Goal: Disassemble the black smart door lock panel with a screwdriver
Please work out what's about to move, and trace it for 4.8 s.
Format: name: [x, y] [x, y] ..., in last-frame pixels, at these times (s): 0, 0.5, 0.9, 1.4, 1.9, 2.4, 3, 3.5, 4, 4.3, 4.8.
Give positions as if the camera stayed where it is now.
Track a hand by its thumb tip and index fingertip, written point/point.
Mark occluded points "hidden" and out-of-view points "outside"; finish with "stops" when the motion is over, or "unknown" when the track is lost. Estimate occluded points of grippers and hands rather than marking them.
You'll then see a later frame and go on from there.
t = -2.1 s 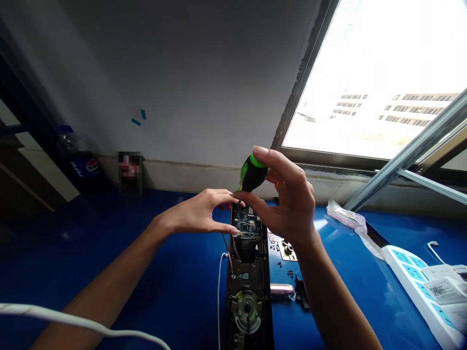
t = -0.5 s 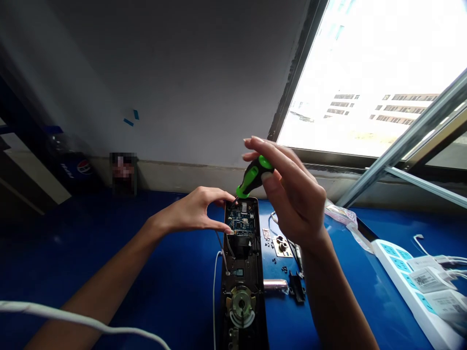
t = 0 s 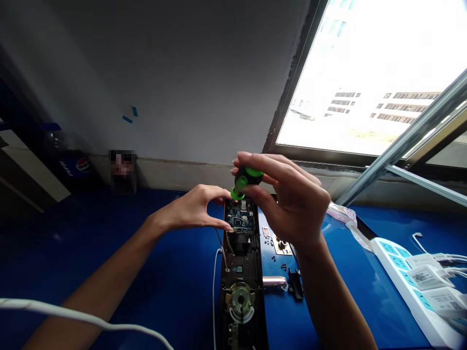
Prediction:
green and black screwdriver: [244, 182] [234, 191] [285, 169] [291, 173] [279, 178] [281, 183] [282, 182] [281, 185] [302, 179] [318, 181] [273, 199]
left hand: [233, 233]/[237, 205] [236, 227]/[234, 206] [238, 230]/[241, 205] [248, 230]/[249, 206] [246, 233]/[254, 206] [243, 233]/[253, 205] [242, 231]/[254, 203] [244, 231]/[255, 202] [246, 231]/[251, 207] [255, 229]/[257, 209] [264, 235]/[272, 233]
right hand: [250, 187]/[242, 154] [236, 201]/[222, 177] [270, 187]/[302, 140] [278, 189]/[292, 152] [272, 191]/[276, 161] [268, 193]/[276, 169] [267, 192]/[278, 168] [271, 194]/[276, 172] [281, 194]/[308, 162] [301, 193]/[315, 158] [267, 205]/[269, 190]

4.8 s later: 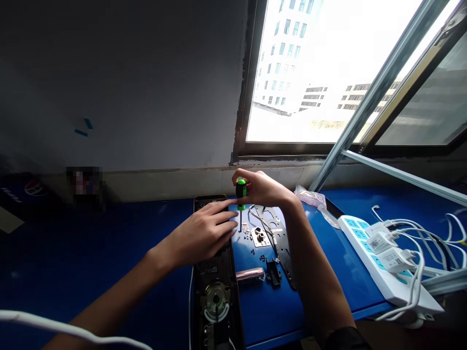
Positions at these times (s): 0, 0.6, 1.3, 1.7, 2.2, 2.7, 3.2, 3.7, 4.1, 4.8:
green and black screwdriver: [241, 196] [250, 177] [252, 169] [237, 172] [233, 187] [229, 204] [232, 201] [229, 207] [235, 207] [235, 206]
left hand: [232, 232]/[241, 229] [222, 238]/[230, 221] [223, 233]/[220, 230] [222, 238]/[216, 239] [221, 242]/[227, 223] [223, 241]/[227, 225] [213, 248]/[224, 213] stops
right hand: [236, 202]/[236, 188] [239, 181]/[244, 155] [241, 186]/[255, 139] [230, 194]/[238, 134] [232, 208]/[235, 159] [224, 221]/[218, 181] [252, 197]/[231, 174] [237, 216]/[229, 187] [233, 220]/[231, 187] [233, 218]/[234, 187]

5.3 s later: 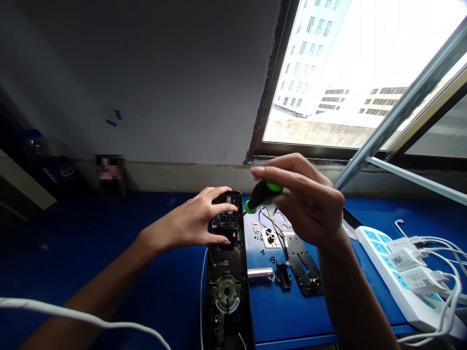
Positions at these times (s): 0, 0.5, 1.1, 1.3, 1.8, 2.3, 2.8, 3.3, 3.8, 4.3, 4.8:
green and black screwdriver: [260, 195] [258, 197] [261, 199] [257, 207] [259, 204] [279, 189] [280, 188] [265, 193] [258, 199] [256, 198] [266, 186]
left hand: [227, 241]/[237, 213] [227, 242]/[237, 213] [226, 242]/[237, 214] [227, 240]/[237, 215] [227, 241]/[238, 216] [227, 243]/[242, 213] [245, 235]/[253, 217] [247, 234]/[252, 221] [247, 236]/[253, 223] [247, 236]/[253, 224] [236, 232]/[244, 212]
right hand: [267, 200]/[259, 170] [265, 208]/[257, 176] [267, 216]/[255, 184] [259, 222]/[249, 195] [259, 219]/[252, 190] [271, 208]/[289, 163] [274, 200]/[271, 175] [261, 202]/[259, 185] [256, 205]/[252, 193] [254, 206]/[250, 194] [258, 191]/[256, 165]

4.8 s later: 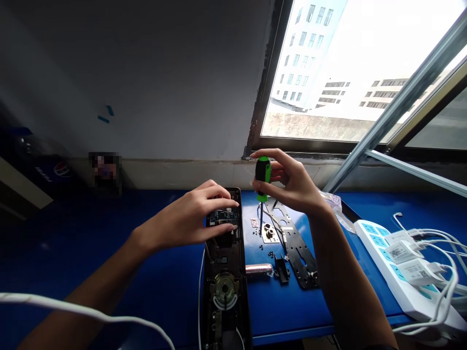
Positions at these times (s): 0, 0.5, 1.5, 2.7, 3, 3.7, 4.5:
green and black screwdriver: [263, 182] [275, 163] [276, 162] [255, 163] [251, 164] [255, 168] [255, 172]
left hand: [233, 229]/[241, 208] [228, 223]/[231, 219] [228, 219]/[235, 209] [235, 216]/[238, 198] stops
right hand: [255, 187]/[252, 161] [274, 157]/[287, 128] [267, 163]/[293, 134] [250, 182]/[262, 130] [253, 175]/[255, 130] [272, 168]/[262, 135] [267, 177]/[265, 139]

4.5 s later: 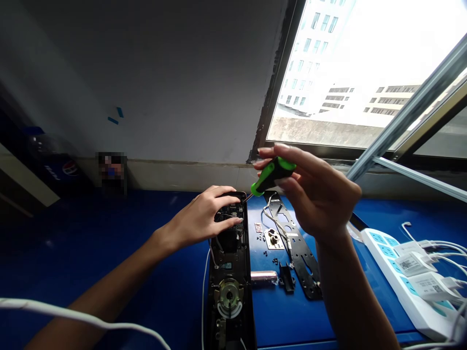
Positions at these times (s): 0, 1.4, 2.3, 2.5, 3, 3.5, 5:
green and black screwdriver: [269, 178] [272, 175] [270, 184] [281, 175] [275, 192] [261, 199] [271, 176]
left hand: [241, 221]/[243, 202] [241, 220]/[244, 201] [241, 220]/[245, 202] [243, 221]/[243, 205] [262, 242]/[265, 231] [257, 241]/[259, 235] [221, 240]/[225, 231]
right hand: [280, 183]/[282, 145] [280, 185]/[279, 141] [264, 195]/[267, 164] [269, 190]/[279, 152] [270, 202]/[270, 184] [257, 208]/[256, 192] [259, 178]/[285, 144]

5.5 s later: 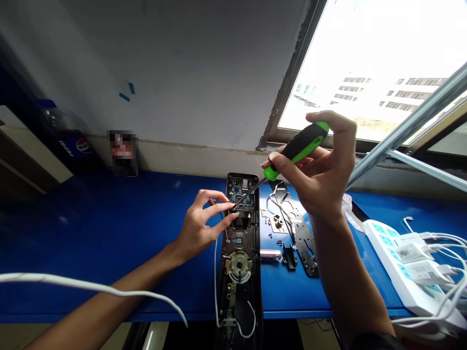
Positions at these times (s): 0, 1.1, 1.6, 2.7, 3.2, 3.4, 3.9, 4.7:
green and black screwdriver: [287, 157] [281, 161] [282, 154] [257, 158] [247, 171] [244, 165] [249, 175] [252, 179]
left hand: [234, 214]/[235, 207] [232, 213]/[237, 210] [231, 211]/[235, 194] [228, 212]/[225, 200] [231, 210]/[226, 187] [229, 208]/[225, 187] stops
right hand: [275, 160]/[306, 123] [266, 176]/[301, 110] [262, 176]/[311, 103] [245, 178]/[270, 122] [231, 188]/[247, 138] [260, 172]/[249, 125] [254, 185]/[258, 151] [252, 187]/[256, 150]

